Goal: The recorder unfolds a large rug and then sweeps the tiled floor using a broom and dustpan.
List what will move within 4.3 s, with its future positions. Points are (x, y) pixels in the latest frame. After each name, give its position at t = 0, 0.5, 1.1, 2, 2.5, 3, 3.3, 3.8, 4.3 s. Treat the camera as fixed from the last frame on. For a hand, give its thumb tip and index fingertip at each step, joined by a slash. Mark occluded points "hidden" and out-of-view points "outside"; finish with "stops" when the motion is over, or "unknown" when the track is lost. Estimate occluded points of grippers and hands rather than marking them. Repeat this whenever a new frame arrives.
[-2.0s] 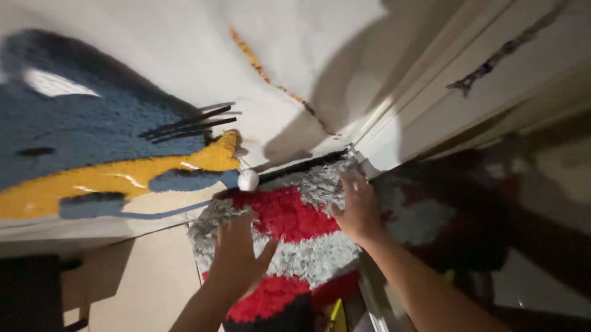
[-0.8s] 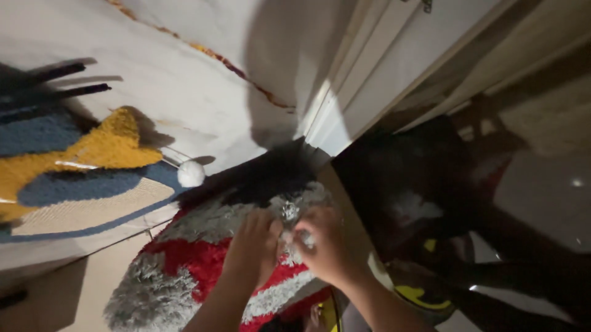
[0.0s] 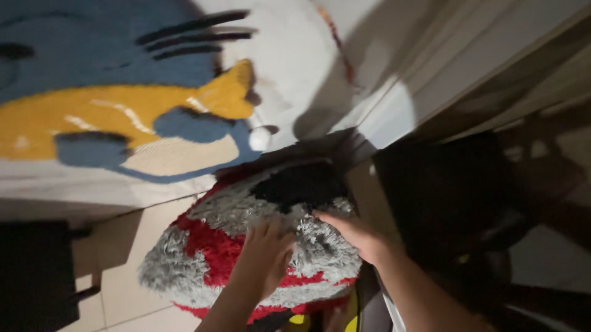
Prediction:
red, grey and black shaggy rug: (259, 240) (271, 251) (269, 247) (249, 258) (158, 326) outside (116, 329) outside outside
left hand: (290, 252)/(292, 245) (180, 250)/(160, 256) (188, 245)/(169, 246) (149, 289)/(137, 296) (190, 301)/(140, 284) (152, 286)/(145, 277) outside/(114, 320) outside outside
right hand: (318, 213)/(310, 220) (330, 228)/(336, 234) (331, 215)/(333, 215) (316, 256)/(315, 268) outside outside (185, 210)/(188, 238) (162, 244)/(158, 262) outside

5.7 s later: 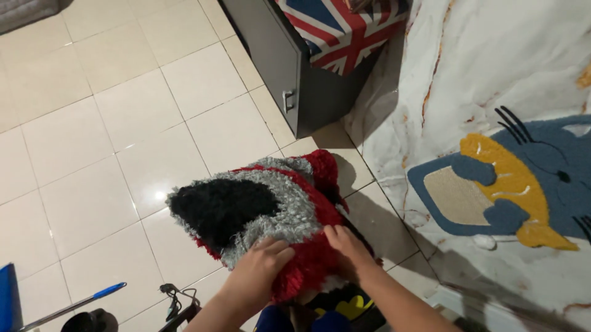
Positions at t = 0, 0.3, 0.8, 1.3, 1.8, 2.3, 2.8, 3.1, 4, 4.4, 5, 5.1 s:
red, grey and black shaggy rug: (272, 221) (273, 218) (268, 231) (233, 221) (114, 147) outside (10, 109) (44, 69) outside outside outside outside
left hand: (277, 276)/(289, 258) (273, 275)/(273, 226) (262, 278)/(232, 257) (155, 223)/(154, 191) outside/(3, 78) outside (42, 166)/(0, 164) (40, 164)/(31, 158) outside outside outside outside
right hand: (332, 240)/(327, 231) (332, 216)/(319, 186) (313, 224)/(307, 217) (270, 181)/(265, 173) (166, 93)/(176, 73) outside outside outside outside outside outside outside

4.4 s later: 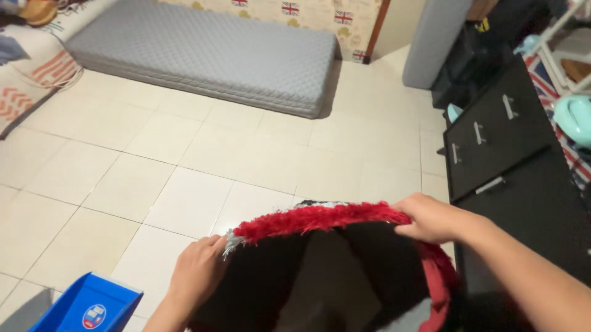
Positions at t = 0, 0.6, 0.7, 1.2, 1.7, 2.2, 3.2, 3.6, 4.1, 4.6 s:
red, grey and black shaggy rug: (323, 258) (324, 191) (330, 170) (334, 159) (342, 115) (301, 125) (287, 108) (286, 114) (299, 121) (318, 124)
left hand: (226, 258)/(227, 243) (236, 190)/(217, 196) (250, 167)/(232, 168) (309, 127)/(300, 124) (292, 108)/(286, 106) (251, 108)/(240, 111) (222, 100)/(204, 100) (228, 103)/(209, 98) (242, 106)/(222, 106) (260, 125)/(241, 129)
right hand: (398, 231)/(397, 225) (407, 141)/(406, 142) (406, 128)/(407, 126) (434, 192)/(444, 191) (437, 124)/(457, 110) (392, 141)/(392, 136) (395, 112)/(406, 113) (399, 118)/(408, 115) (400, 124)/(403, 120) (409, 130)/(406, 123)

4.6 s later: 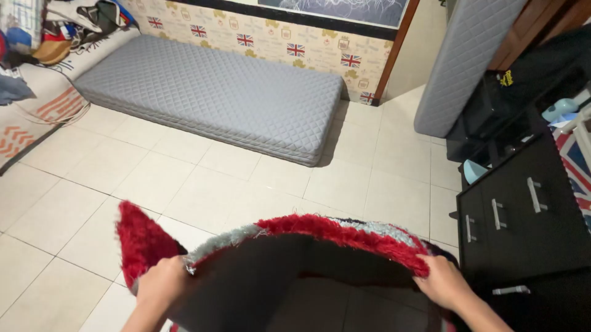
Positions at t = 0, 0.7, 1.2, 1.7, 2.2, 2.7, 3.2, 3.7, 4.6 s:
red, grey and black shaggy rug: (291, 267) (300, 276) (283, 240) (280, 237) (279, 265) (304, 271) (222, 223) (113, 139) (82, 72)
left hand: (210, 276)/(187, 276) (202, 303)/(191, 299) (146, 254)/(134, 248) (118, 227)/(120, 216) (178, 264)/(173, 253) (172, 325)/(166, 309) (68, 239)/(66, 226) outside outside
right hand: (415, 277)/(412, 262) (414, 264)/(414, 250) (441, 234)/(440, 222) (441, 238)/(440, 226) (414, 251)/(405, 241) (411, 235)/(406, 231) (383, 173)/(382, 168) (288, 115)/(290, 112) (168, 82)/(167, 78)

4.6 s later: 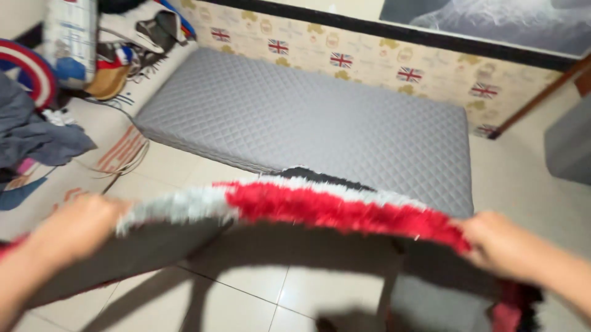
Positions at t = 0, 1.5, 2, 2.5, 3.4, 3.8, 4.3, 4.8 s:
red, grey and black shaggy rug: (295, 221) (257, 260) (252, 252) (247, 250) (263, 250) (263, 250) (263, 250) hidden
left hand: (117, 224)/(134, 213) (162, 268)/(169, 262) (171, 297)/(176, 292) (181, 305)/(182, 305) (257, 286)/(254, 272) (410, 227)/(406, 206) outside unknown

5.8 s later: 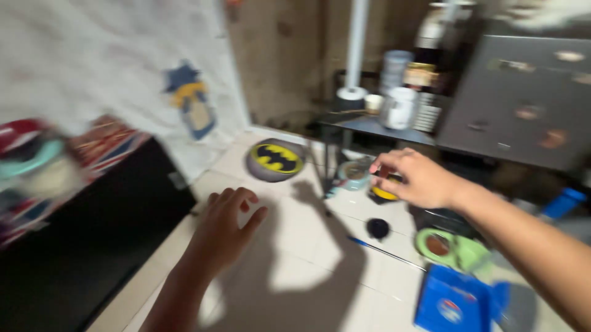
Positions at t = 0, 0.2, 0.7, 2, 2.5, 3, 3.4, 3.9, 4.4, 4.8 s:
blue broom with metal handle: (420, 267) (420, 267) (420, 267) (440, 216) (434, 227) (466, 214) (500, 214) (561, 239) (566, 260) (577, 293)
blue long-handled dustpan: (452, 302) (452, 302) (452, 302) (452, 302) (452, 302) (452, 302) (452, 302) (501, 208) (480, 227) (463, 248)
left hand: (264, 212)/(254, 204) (321, 197)/(313, 190) (425, 176)/(416, 172) (399, 187)/(398, 189) (390, 191)/(384, 193) (430, 153)/(423, 155) (496, 161)/(496, 164) (571, 181)/(572, 190) (512, 205)/(503, 211) (490, 208)/(482, 212)
right hand: (379, 184)/(377, 174) (441, 202)/(440, 192) (519, 206)/(516, 201) (409, 201)/(410, 195) (410, 201)/(409, 200) (449, 186)/(450, 183) (499, 170)/(511, 157) (570, 185)/(570, 184) (588, 215)/(583, 222) outside

